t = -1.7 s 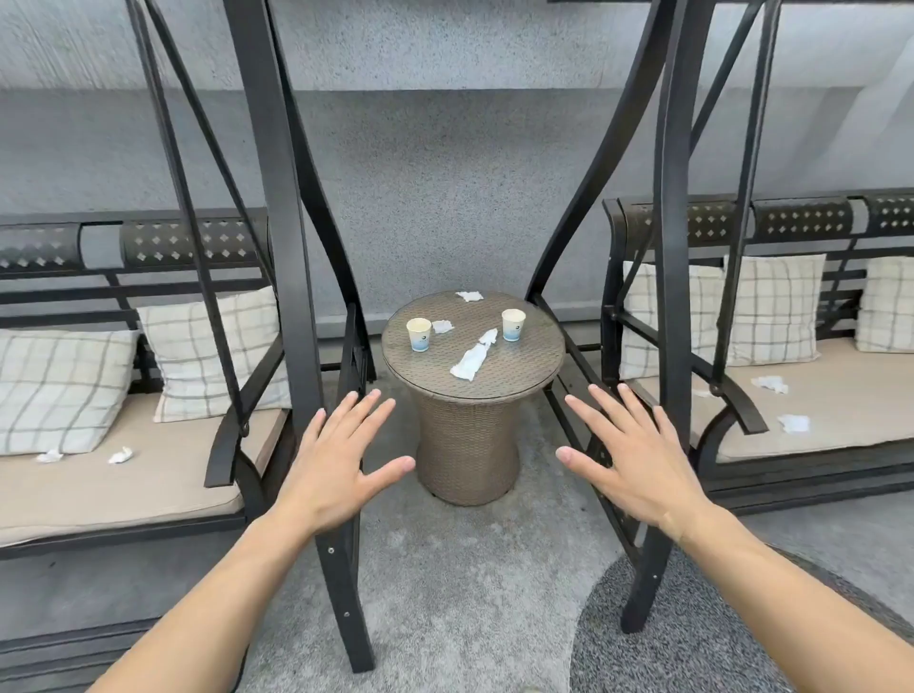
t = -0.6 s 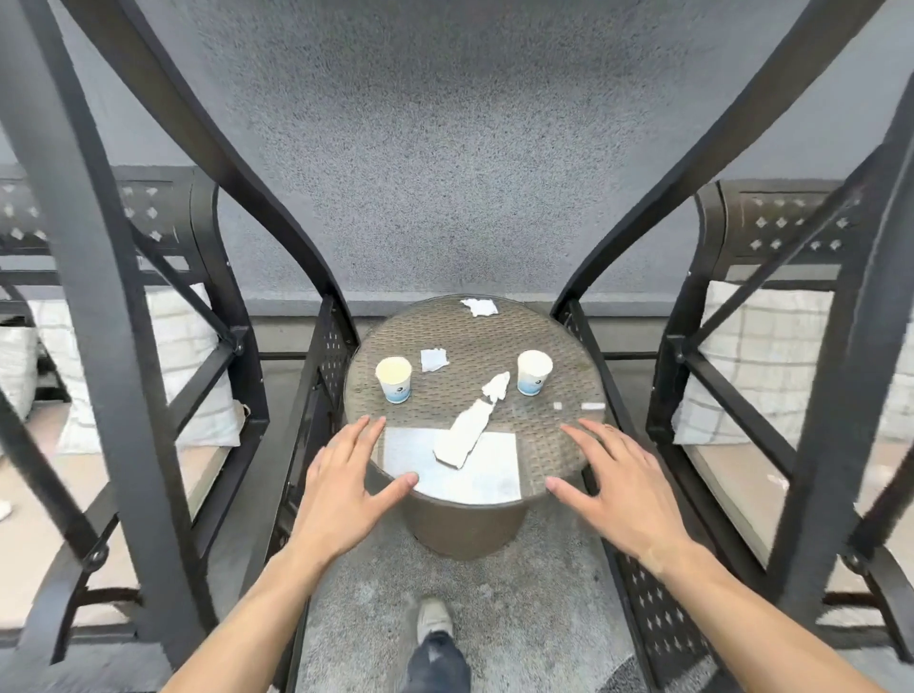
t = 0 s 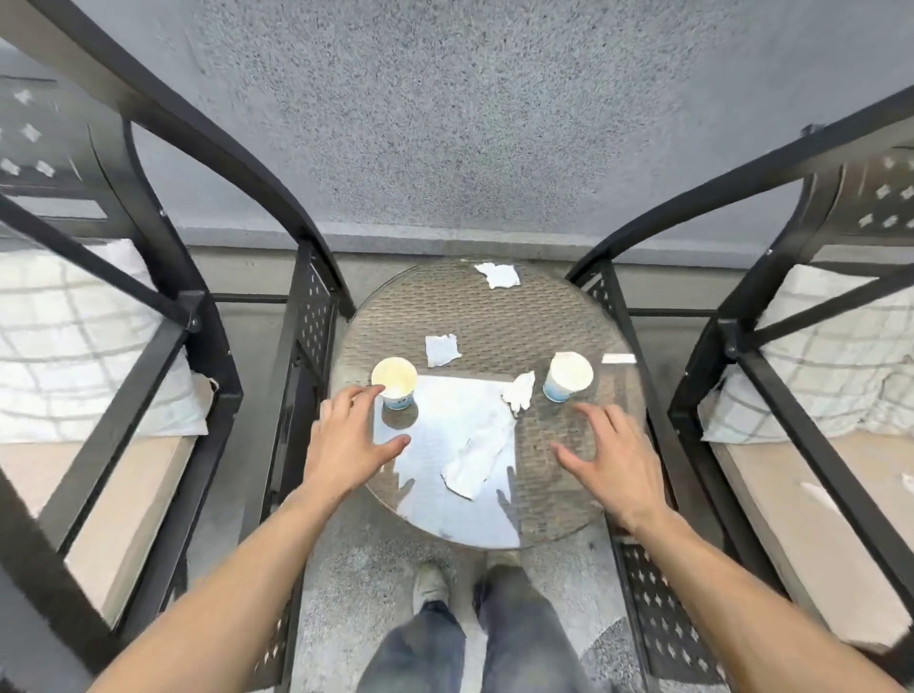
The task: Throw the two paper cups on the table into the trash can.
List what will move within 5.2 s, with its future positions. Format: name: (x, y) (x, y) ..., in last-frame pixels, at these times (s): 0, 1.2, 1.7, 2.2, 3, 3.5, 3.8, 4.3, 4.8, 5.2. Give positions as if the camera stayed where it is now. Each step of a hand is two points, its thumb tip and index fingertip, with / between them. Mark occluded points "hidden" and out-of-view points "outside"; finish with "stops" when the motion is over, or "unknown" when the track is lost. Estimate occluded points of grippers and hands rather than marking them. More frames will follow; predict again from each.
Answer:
paper cup with tan inside: (394, 383) (373, 467) outside outside hidden hidden hidden hidden hidden hidden
paper cup with white inside: (567, 376) (475, 410) outside outside hidden hidden hidden hidden hidden hidden
left hand: (407, 436)/(379, 386) (393, 490)/(350, 448) outside unknown
right hand: (554, 441)/(573, 403) (476, 437)/(449, 395) outside outside unknown

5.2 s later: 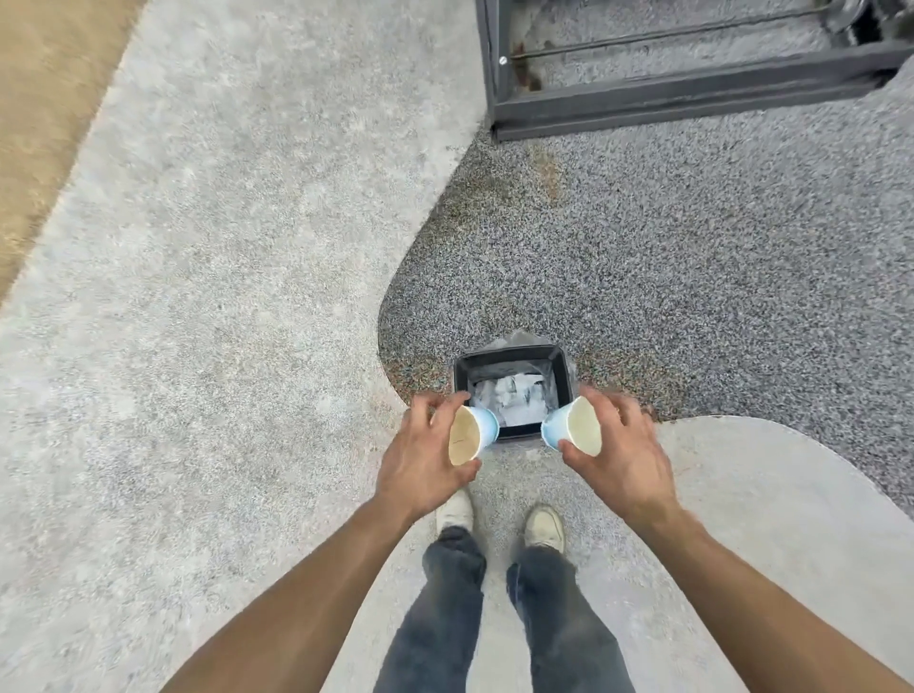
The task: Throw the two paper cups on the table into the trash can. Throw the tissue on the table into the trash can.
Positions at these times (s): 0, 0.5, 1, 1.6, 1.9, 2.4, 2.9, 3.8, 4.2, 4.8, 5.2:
paper cup with tan inside: (473, 433) (495, 405) (497, 400) hidden hidden hidden hidden hidden hidden hidden hidden
paper cup with white inside: (573, 427) (533, 401) (535, 396) hidden hidden hidden hidden hidden hidden hidden hidden
left hand: (479, 460)/(462, 392) (497, 428)/(490, 378) (514, 418)/(496, 354) outside unknown
right hand: (560, 440)/(582, 385) (524, 414)/(540, 377) (546, 400)/(570, 348) unknown

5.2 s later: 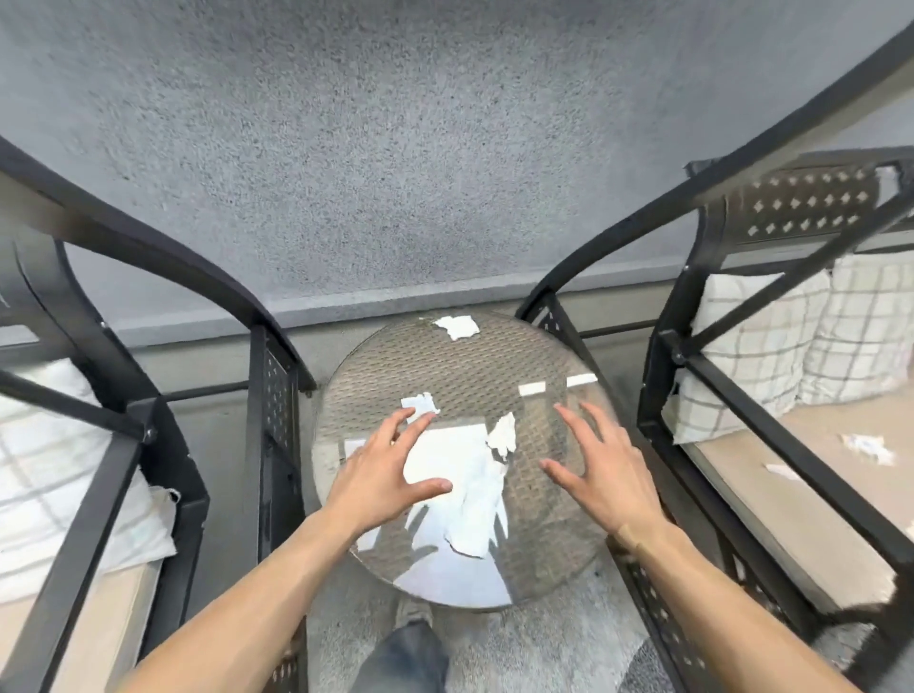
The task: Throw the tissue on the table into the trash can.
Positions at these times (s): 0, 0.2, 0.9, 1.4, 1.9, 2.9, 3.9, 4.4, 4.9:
long white tissue: (477, 507) (477, 507) (483, 520) (424, 410) (422, 428) (629, 545) hidden hidden hidden
small crumpled white tissue: (501, 434) (501, 434) (498, 438) (490, 382) (456, 347) hidden hidden hidden hidden
ragged white tissue: (457, 327) (457, 327) (457, 327) (457, 327) (448, 332) (776, 638) hidden hidden hidden
left hand: (452, 485)/(433, 412) (458, 487)/(449, 412) (466, 529)/(489, 492) (420, 420)/(415, 389) (414, 421)/(413, 414) (630, 531)/(633, 519) unknown
right hand: (541, 459)/(560, 404) (532, 438)/(542, 395) (500, 444)/(488, 424) (495, 379)/(476, 348) (463, 342)/(453, 335) (761, 659)/(765, 636) unknown

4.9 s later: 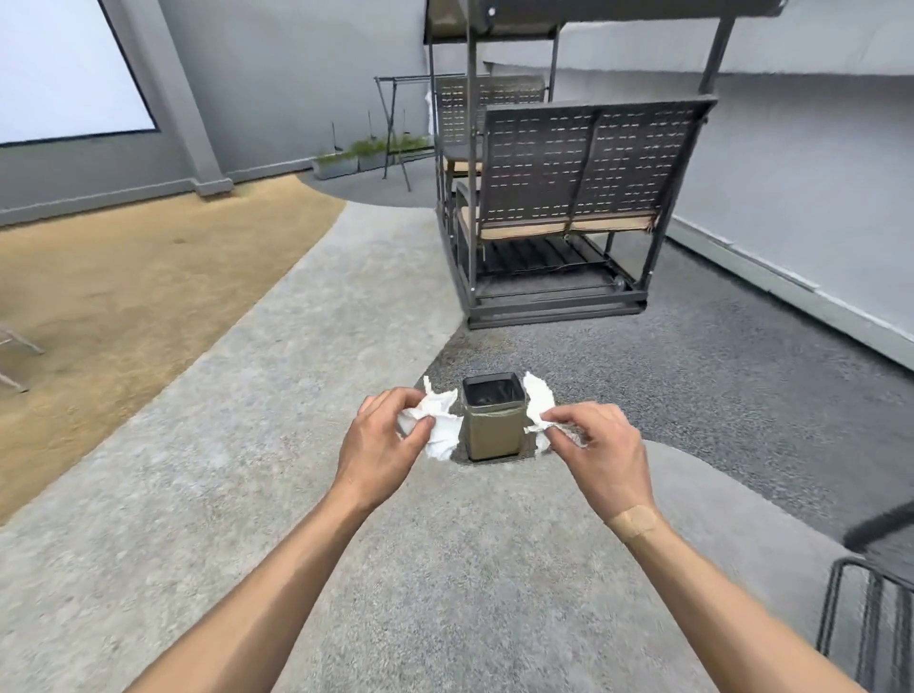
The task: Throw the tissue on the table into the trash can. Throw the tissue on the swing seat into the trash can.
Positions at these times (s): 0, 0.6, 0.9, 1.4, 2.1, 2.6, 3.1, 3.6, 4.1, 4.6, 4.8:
long white tissue: (436, 420) (509, 314) (489, 286) (473, 269) (496, 266) (488, 316) (484, 380) (487, 387) (487, 387) hidden hidden
ragged white tissue: (538, 409) (577, 296) (545, 270) (517, 250) (524, 261) (518, 305) (499, 372) (495, 370) (495, 370) hidden hidden
left hand: (431, 419)/(427, 406) (505, 315)/(504, 305) (487, 285)/(486, 276) (471, 268)/(470, 264) (494, 266)/(491, 264) (484, 315)/(481, 316) (481, 378)/(477, 380) (483, 383)/(477, 384) (497, 313)/(493, 311) (553, 230)/(557, 219) (594, 218)/(605, 203)
right hand: (547, 432)/(545, 421) (581, 313)/(579, 304) (547, 282)/(546, 275) (520, 263)/(519, 258) (526, 270)/(525, 268) (521, 315)/(520, 313) (503, 379)/(502, 380) (498, 386)/(498, 386) (509, 310)/(511, 309) (576, 232)/(588, 231) (619, 223)/(636, 220)

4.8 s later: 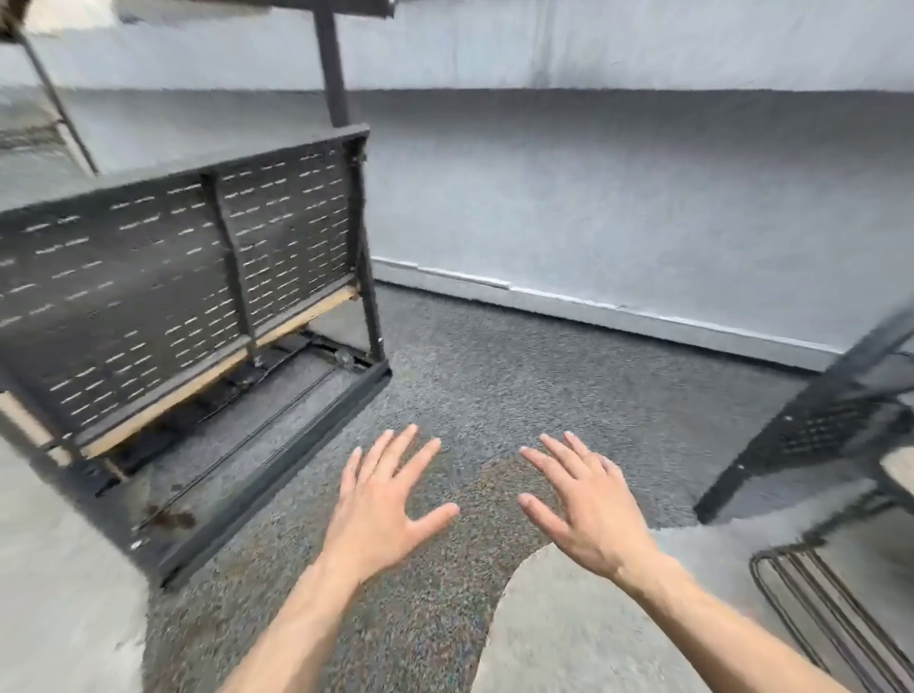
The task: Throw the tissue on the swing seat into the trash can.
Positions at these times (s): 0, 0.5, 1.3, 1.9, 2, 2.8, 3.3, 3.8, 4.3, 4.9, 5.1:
left hand: (455, 505)/(435, 433) (864, 496)/(837, 424) outside outside outside outside outside outside outside outside outside
right hand: (524, 495)/(524, 446) outside outside outside outside outside outside outside outside outside outside

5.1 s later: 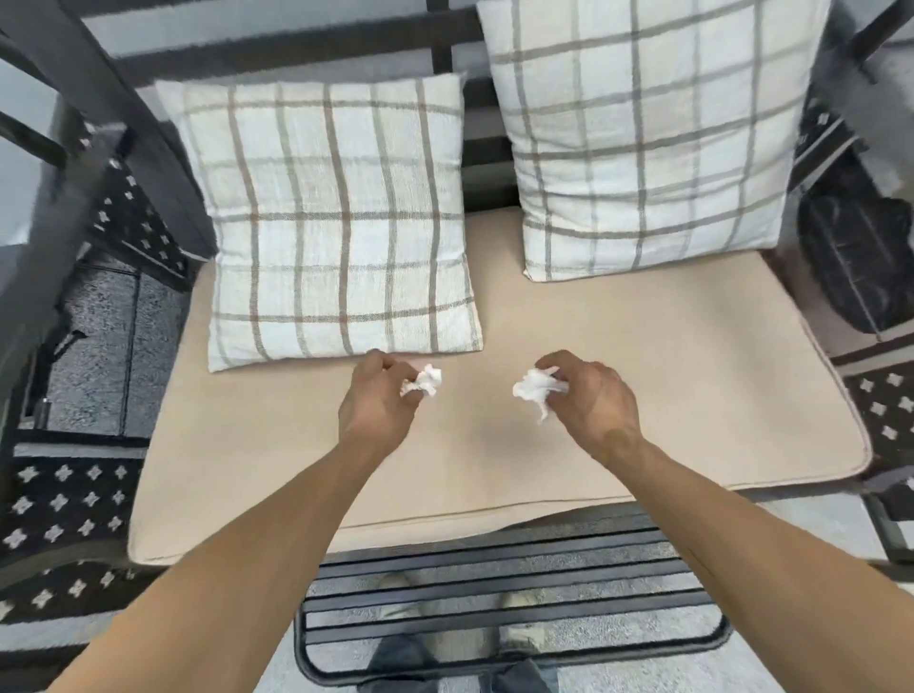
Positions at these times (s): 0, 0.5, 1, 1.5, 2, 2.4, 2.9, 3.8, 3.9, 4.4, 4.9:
small white tissue wad: (424, 380) (133, 450) hidden hidden hidden hidden hidden outside outside outside outside
crumpled white tissue wad: (537, 387) (365, 338) hidden hidden hidden hidden hidden outside outside outside outside
left hand: (414, 385)/(413, 375) (51, 518)/(47, 483) unknown
right hand: (552, 384)/(537, 366) (360, 369)/(319, 326) unknown

